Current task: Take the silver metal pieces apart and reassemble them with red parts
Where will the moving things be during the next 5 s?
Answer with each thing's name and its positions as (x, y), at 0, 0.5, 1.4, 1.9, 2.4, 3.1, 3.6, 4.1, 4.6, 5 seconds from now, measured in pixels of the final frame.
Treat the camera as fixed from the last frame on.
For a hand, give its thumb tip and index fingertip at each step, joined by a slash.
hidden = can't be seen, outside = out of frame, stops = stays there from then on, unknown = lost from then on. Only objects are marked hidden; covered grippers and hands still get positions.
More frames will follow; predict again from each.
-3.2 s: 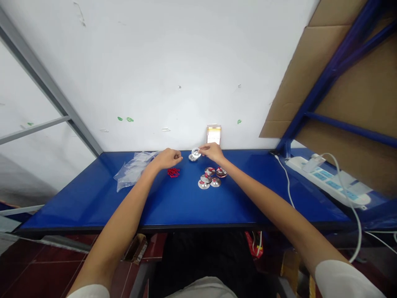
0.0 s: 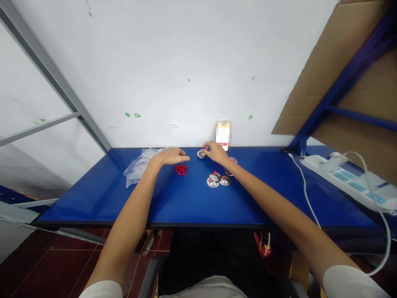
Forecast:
silver metal disc: (232, 166) (233, 161) (212, 150) (209, 155) (212, 152) (202, 152) (202, 154) (202, 154) hidden hidden
silver metal disc: hidden (232, 171) (232, 171) (232, 171) (232, 171) (232, 171) (232, 171) (233, 168) (211, 150) (207, 152)
left hand: (190, 160)/(179, 163) (202, 167)/(199, 170) (212, 154)/(212, 154) (209, 154)/(206, 155) (190, 153)/(188, 154) (179, 158)/(176, 163) (184, 157)/(180, 160) (208, 169)/(210, 170) (212, 152)/(210, 152) (208, 153)/(205, 154)
right hand: (202, 151)/(203, 149) (224, 155)/(225, 157) (214, 150)/(213, 150) (206, 164)/(204, 150) (206, 156)/(208, 147) (202, 150)/(202, 151) (211, 149)/(210, 150) (228, 167)/(229, 165) (211, 150)/(213, 150) (205, 159)/(205, 149)

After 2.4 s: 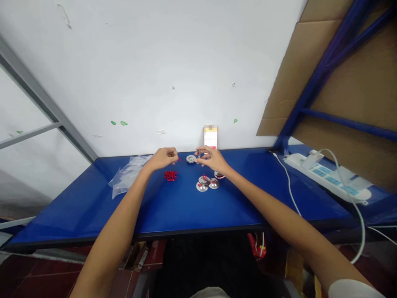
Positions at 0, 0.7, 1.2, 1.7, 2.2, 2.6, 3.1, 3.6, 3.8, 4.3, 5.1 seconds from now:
silver metal disc: (200, 156) (191, 157) (191, 158) (191, 158) hidden hidden hidden hidden hidden hidden hidden
silver metal disc: (219, 175) (219, 175) (219, 175) (220, 171) (198, 154) (194, 156) (191, 157) (192, 158) (192, 158) (192, 158) hidden
silver metal disc: (204, 180) (204, 180) (204, 180) (204, 180) (204, 180) (204, 180) (204, 180) (204, 180) (204, 180) (205, 180) (193, 159)
left hand: (178, 159)/(176, 160) (168, 164)/(165, 169) (173, 162)/(169, 166) (196, 173)/(198, 174) (199, 156)/(198, 156) (196, 157)/(193, 158) (172, 163)/(169, 164) (168, 164)/(163, 167) (177, 167)/(171, 169) (184, 168)/(179, 171) (196, 160)/(195, 160)
right hand: (194, 161)/(196, 151) (191, 154)/(191, 155) (199, 153)/(199, 154) (217, 170)/(218, 168) (198, 155)/(200, 155) (193, 163)/(193, 153) (194, 154)/(194, 154) (197, 154)/(200, 155) (211, 173)/(212, 172) (208, 180)/(200, 177) (197, 159)/(196, 160)

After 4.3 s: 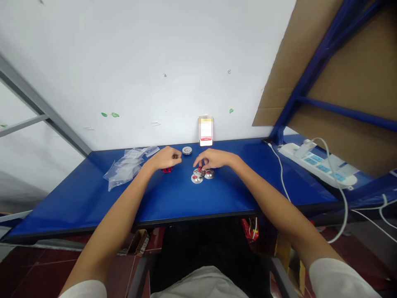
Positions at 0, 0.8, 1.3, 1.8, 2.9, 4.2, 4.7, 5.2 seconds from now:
silver metal disc: (200, 171) (188, 151) (191, 151) (187, 147) (185, 149) (189, 155) stops
left hand: (179, 160)/(173, 163) (190, 151)/(190, 152) (184, 156)/(185, 157) (164, 156)/(160, 159) (171, 158)/(169, 161) (178, 155)/(179, 156) (178, 156)/(181, 157) (189, 163)/(194, 158)
right hand: (203, 171)/(195, 169) (191, 151)/(190, 151) (191, 149)/(191, 149) (188, 145)/(191, 148) (189, 156)/(187, 152) (190, 163)/(182, 147) (201, 157)/(196, 148) (207, 152)/(202, 151)

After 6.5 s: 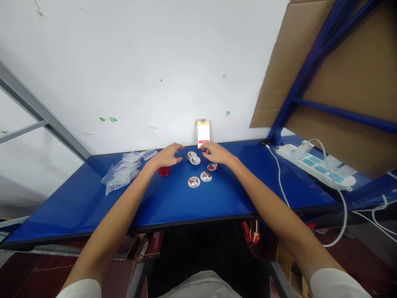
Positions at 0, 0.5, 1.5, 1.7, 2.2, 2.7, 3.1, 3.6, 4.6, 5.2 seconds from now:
silver metal disc: hidden hidden hidden hidden hidden hidden hidden (192, 159) (194, 159) (185, 169)
silver metal disc: (195, 160) (195, 160) (185, 154) (185, 151) (192, 154) (192, 155) (218, 166) stops
left hand: (183, 159)/(186, 149) (189, 160)/(194, 158) (190, 159)/(190, 151) (189, 155)/(186, 147) (195, 157)/(195, 151) (194, 162)/(189, 158) (181, 156)/(189, 134) (172, 152)/(173, 146) (195, 159)/(195, 153) (193, 164)/(193, 153)
right hand: (204, 154)/(199, 150) (200, 160)/(195, 155) (199, 148)/(197, 148) (191, 157)/(190, 158) (201, 153)/(197, 154) (208, 147)/(205, 149) (208, 148)/(204, 149) (209, 148)/(205, 149) (208, 155)/(216, 158) (208, 164)/(215, 160)

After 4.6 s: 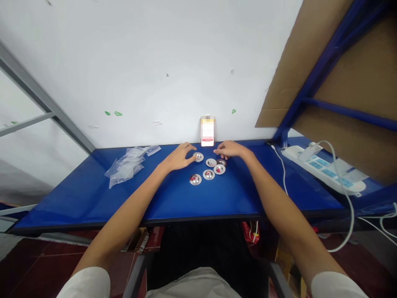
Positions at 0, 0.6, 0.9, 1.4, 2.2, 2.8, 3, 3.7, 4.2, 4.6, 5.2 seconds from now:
silver metal disc: (198, 156) (188, 166) (185, 168) (185, 168) (185, 168) (186, 167) (187, 166) (191, 154) (200, 154) (199, 155) (191, 157)
silver metal disc: (211, 162) (212, 162) (214, 161) (220, 160) (226, 161) (225, 158) (221, 153) (203, 151) hidden hidden hidden
silver metal disc: (221, 162) (221, 162) (221, 162) (221, 162) (227, 167) (223, 162) (219, 157) (202, 155) hidden hidden hidden
left hand: (198, 157)/(198, 151) (196, 161)/(196, 151) (190, 156)/(190, 148) (179, 143)/(178, 147) (181, 153)/(183, 154) (186, 167)/(186, 165) (188, 165)/(186, 164) (189, 153)/(188, 153) (198, 150)/(194, 151) (200, 157)/(199, 153) (188, 165)/(192, 159)
right hand: (212, 153)/(220, 157) (211, 162)/(218, 159) (215, 164)/(218, 158) (220, 162)/(217, 158) (226, 169)/(223, 162) (221, 163)/(224, 160) (218, 156)/(219, 154) (201, 152)/(203, 151) (205, 161)/(201, 155) (201, 163)/(198, 155) (202, 159)/(198, 153)

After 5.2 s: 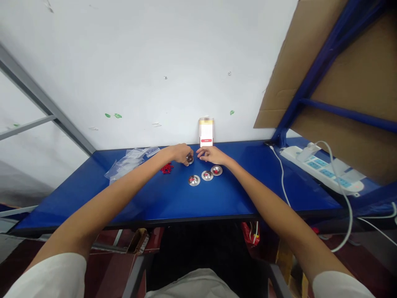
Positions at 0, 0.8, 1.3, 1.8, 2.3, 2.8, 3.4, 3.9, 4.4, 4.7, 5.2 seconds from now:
silver metal disc: (207, 175) (207, 175) (207, 175) (207, 175) (207, 175) (207, 175) (207, 175) (207, 175) (205, 172) (199, 175) (201, 170)
left hand: (187, 166)/(191, 160) (193, 163)/(190, 157) (195, 162)/(189, 160) (194, 163)/(189, 158) (195, 161)/(186, 162) (190, 165)/(194, 151) (181, 161)/(183, 146) (178, 150)/(182, 149) (189, 163)/(190, 165) (190, 162)/(192, 164) (176, 149)/(177, 151)
right hand: (201, 159)/(197, 154) (203, 158)/(197, 155) (205, 158)/(197, 155) (206, 159)/(198, 155) (206, 159)/(198, 155) (207, 159)/(198, 155) (208, 155)/(201, 151) (206, 158)/(207, 159) (210, 176)/(206, 171) (205, 174)/(206, 173) (203, 177)/(196, 173)

